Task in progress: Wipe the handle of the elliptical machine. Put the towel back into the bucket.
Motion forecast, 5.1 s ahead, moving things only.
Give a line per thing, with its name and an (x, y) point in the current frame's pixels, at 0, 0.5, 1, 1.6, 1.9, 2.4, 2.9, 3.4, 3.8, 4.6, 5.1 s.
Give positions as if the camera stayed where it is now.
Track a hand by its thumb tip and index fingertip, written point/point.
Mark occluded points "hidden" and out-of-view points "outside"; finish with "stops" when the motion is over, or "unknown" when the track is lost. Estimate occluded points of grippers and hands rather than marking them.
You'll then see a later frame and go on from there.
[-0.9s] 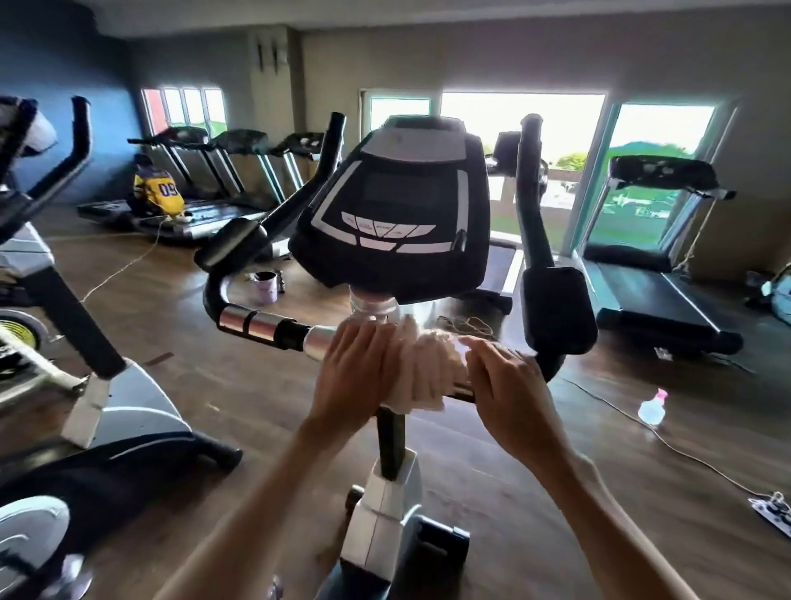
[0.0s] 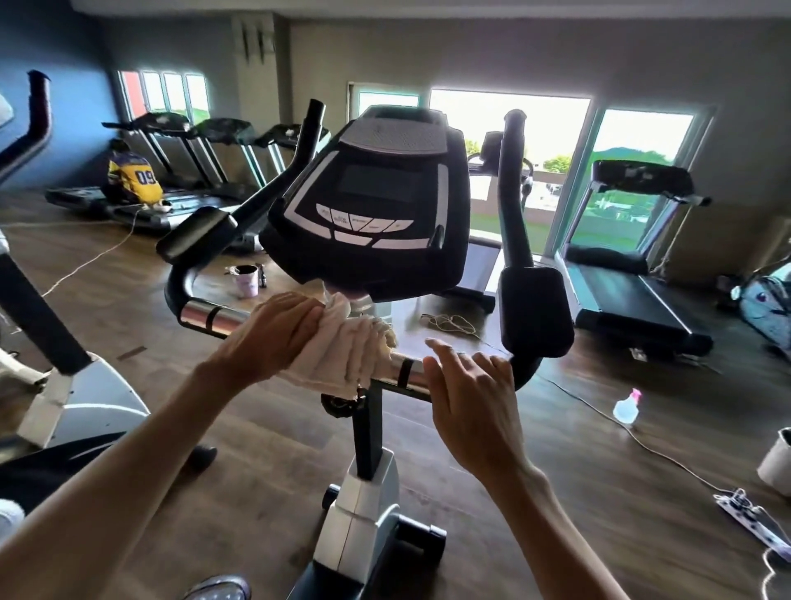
white towel: (342, 350) (389, 367) (453, 385) (438, 378) (435, 383) (465, 371) (466, 440) outside outside (552, 374) (460, 303)
left hand: (322, 304)/(320, 318) (365, 331)/(361, 334) (455, 380)/(451, 358) (377, 340)/(381, 337) (378, 337)/(383, 338) (375, 337)/(381, 342) (378, 443)/(389, 425) outside outside (526, 373)/(528, 378) (448, 309)/(452, 313)
right hand: (431, 359)/(432, 349) (443, 351)/(440, 321) (475, 338)/(461, 323) (414, 396)/(443, 344) (418, 390)/(437, 338) (412, 359)/(448, 320) (487, 448)/(493, 428) outside outside (557, 363)/(559, 373) (461, 295)/(463, 302)

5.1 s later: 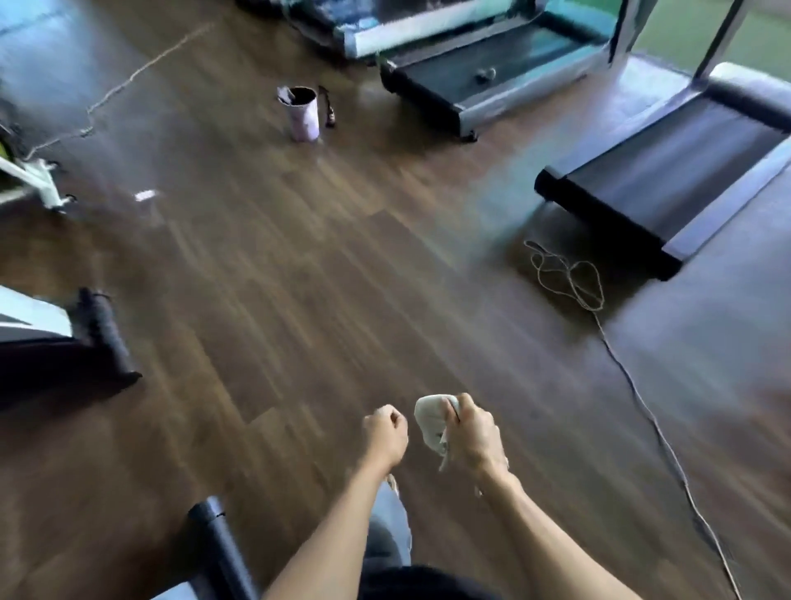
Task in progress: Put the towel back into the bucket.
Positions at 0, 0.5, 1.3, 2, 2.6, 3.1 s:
white towel: (435, 423) (399, 188) (331, 46) (303, 35) (309, 98) (310, 102)
left hand: (398, 420)/(404, 430) (376, 186)/(381, 195) (313, 53)/(318, 59) (287, 40)/(291, 42) (292, 105)/(292, 104) (292, 105)/(293, 104)
right hand: (447, 403)/(452, 416) (406, 174)/(411, 187) (333, 38)/(337, 46) (305, 30)/(308, 37) (306, 103)/(306, 99) (306, 102)/(307, 104)

